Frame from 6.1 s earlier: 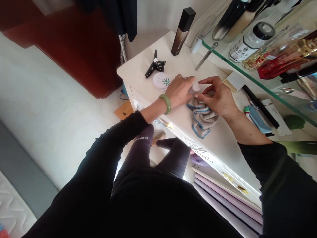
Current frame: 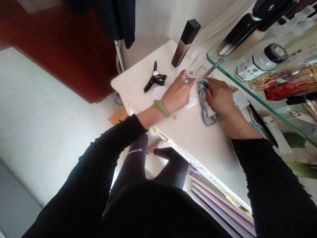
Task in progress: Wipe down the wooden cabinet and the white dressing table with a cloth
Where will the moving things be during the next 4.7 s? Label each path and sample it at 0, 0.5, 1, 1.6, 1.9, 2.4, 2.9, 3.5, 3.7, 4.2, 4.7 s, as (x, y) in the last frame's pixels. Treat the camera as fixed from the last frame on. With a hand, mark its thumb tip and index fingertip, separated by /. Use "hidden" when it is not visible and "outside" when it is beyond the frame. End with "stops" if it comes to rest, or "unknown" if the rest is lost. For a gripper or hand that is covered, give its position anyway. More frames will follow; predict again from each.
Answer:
grey cloth with blue trim: (208, 104) (203, 102) (206, 149) (204, 147) (208, 155) (223, 168) (209, 133) (215, 97) (220, 102) (211, 135) (209, 119)
white spray bottle with clear cap: (195, 67) (195, 66) (193, 55) (195, 58) stops
square white compact with gold edge: (240, 100) (240, 100) (240, 100) (240, 100) (242, 101) (227, 106) (195, 126) (194, 124) (194, 123) (194, 121) (191, 112)
left hand: (188, 91)/(197, 82) (188, 89)/(193, 84) (192, 79)/(193, 74) (197, 80)/(199, 74) (237, 110)/(232, 99) (221, 115)/(223, 98) (187, 133)/(196, 110) (188, 133)/(193, 109) (188, 131)/(191, 108) (192, 130)/(197, 107) (194, 121)/(192, 96)
right hand: (205, 90)/(201, 82) (201, 90)/(202, 80) (200, 139)/(199, 120) (199, 137)/(199, 120) (201, 143)/(202, 124) (219, 157)/(218, 138) (202, 118)/(200, 102) (218, 85)/(221, 80) (226, 91)/(228, 86) (204, 128)/(207, 113) (206, 109)/(210, 97)

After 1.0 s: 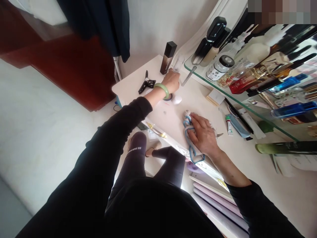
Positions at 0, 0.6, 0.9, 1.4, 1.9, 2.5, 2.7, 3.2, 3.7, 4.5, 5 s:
grey cloth with blue trim: (194, 138) (192, 137) (196, 143) (209, 152) (196, 125) (200, 97) (205, 101) (198, 127) (196, 115) (193, 152) (190, 150)
square white compact with gold edge: (215, 97) (215, 97) (219, 98) (208, 103) (182, 118) (182, 117) (181, 116) (181, 115) (177, 108) (174, 139) (180, 145)
left hand: (178, 83)/(179, 79) (181, 83)/(182, 79) (216, 105)/(212, 97) (204, 110)/(204, 96) (177, 126)/(182, 106) (178, 126)/(179, 106) (177, 125)/(178, 105) (181, 123)/(182, 103) (180, 114)/(177, 94) (175, 145)/(169, 120) (181, 149)/(179, 123)
right hand: (188, 130)/(186, 114) (187, 129)/(186, 115) (189, 133)/(188, 117) (205, 144)/(203, 128) (188, 113)/(186, 101) (201, 87)/(203, 83) (208, 92)/(209, 88) (191, 121)/(193, 109) (192, 106)/(195, 97) (191, 151)/(188, 139) (190, 146)/(182, 132)

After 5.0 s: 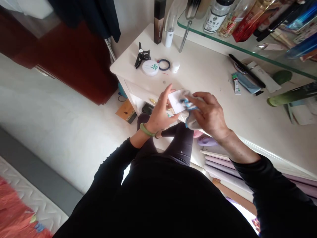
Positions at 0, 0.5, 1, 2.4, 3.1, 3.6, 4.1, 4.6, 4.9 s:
grey cloth with blue trim: (192, 111) (207, 109) (196, 84) (228, 117) stops
square white compact with gold edge: (178, 101) (173, 90) (177, 82) (207, 53) (209, 48) stops
left hand: (183, 112)/(176, 84) (177, 104)/(165, 77) (178, 93)/(173, 74) (214, 56)/(201, 51) (216, 88)/(218, 88) (211, 88)/(214, 91) (181, 120)/(182, 124) (165, 125)/(168, 126) (160, 124)/(165, 126)
right hand: (191, 107)/(182, 95) (209, 105)/(200, 95) (190, 85)/(189, 72) (225, 123)/(226, 105) (226, 121)/(226, 109) (227, 122)/(226, 109) (226, 123)/(227, 110) stops

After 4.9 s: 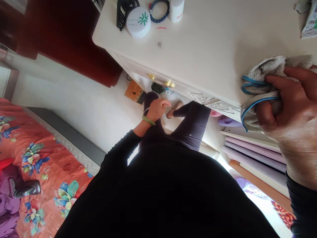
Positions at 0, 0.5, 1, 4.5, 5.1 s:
grey cloth with blue trim: (264, 91) (231, 83) (237, 81) (289, 94) (236, 52)
left hand: (164, 104)/(170, 107) (177, 78)/(171, 54) (251, 28)/(282, 14) outside outside
right hand: (256, 103)/(266, 75) (210, 97)/(221, 65) (238, 79)/(234, 58) (295, 86)/(303, 62) (224, 50)/(224, 29)

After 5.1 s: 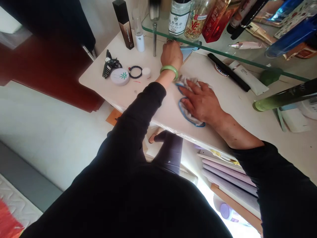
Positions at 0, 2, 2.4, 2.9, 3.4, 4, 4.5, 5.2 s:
grey cloth with blue trim: (191, 100) (204, 91) (204, 91) (203, 88) (195, 76) (195, 81) (199, 95) (199, 95)
grey-blue tube with black cap: (189, 50) (187, 54) (189, 54) (188, 53) hidden hidden (172, 44) (172, 44)
left hand: (189, 54)/(183, 44) (180, 59)/(188, 45) (182, 54)/(194, 54) (192, 64)/(201, 55) (184, 55)/(189, 48) (187, 51)/(190, 45) (211, 75)/(205, 82) (203, 73)/(209, 72)
right hand: (182, 100)/(180, 89) (193, 64)/(199, 53) (192, 65)/(199, 50) (192, 96)/(189, 82) (184, 68)/(188, 57) (186, 74)/(193, 61) (238, 83)/(249, 71) unknown

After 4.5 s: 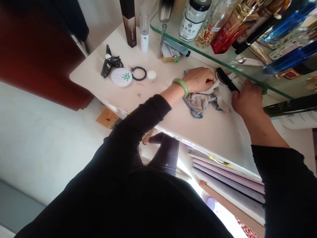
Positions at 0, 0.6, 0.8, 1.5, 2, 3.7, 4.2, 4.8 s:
long black comb: (230, 83) (222, 80) (220, 79) (210, 75) (206, 80) hidden (184, 51) (174, 45)
beaded hair comb: (221, 79) (221, 79) (221, 79) hidden hidden (174, 61) (175, 63) (170, 60)
left hand: (212, 84)/(206, 89) (205, 81)/(210, 80) (206, 79)/(210, 77) (204, 73)/(210, 67) (201, 69)/(202, 72) (178, 71)/(183, 62) (178, 75)/(179, 66) (180, 76)/(179, 62)

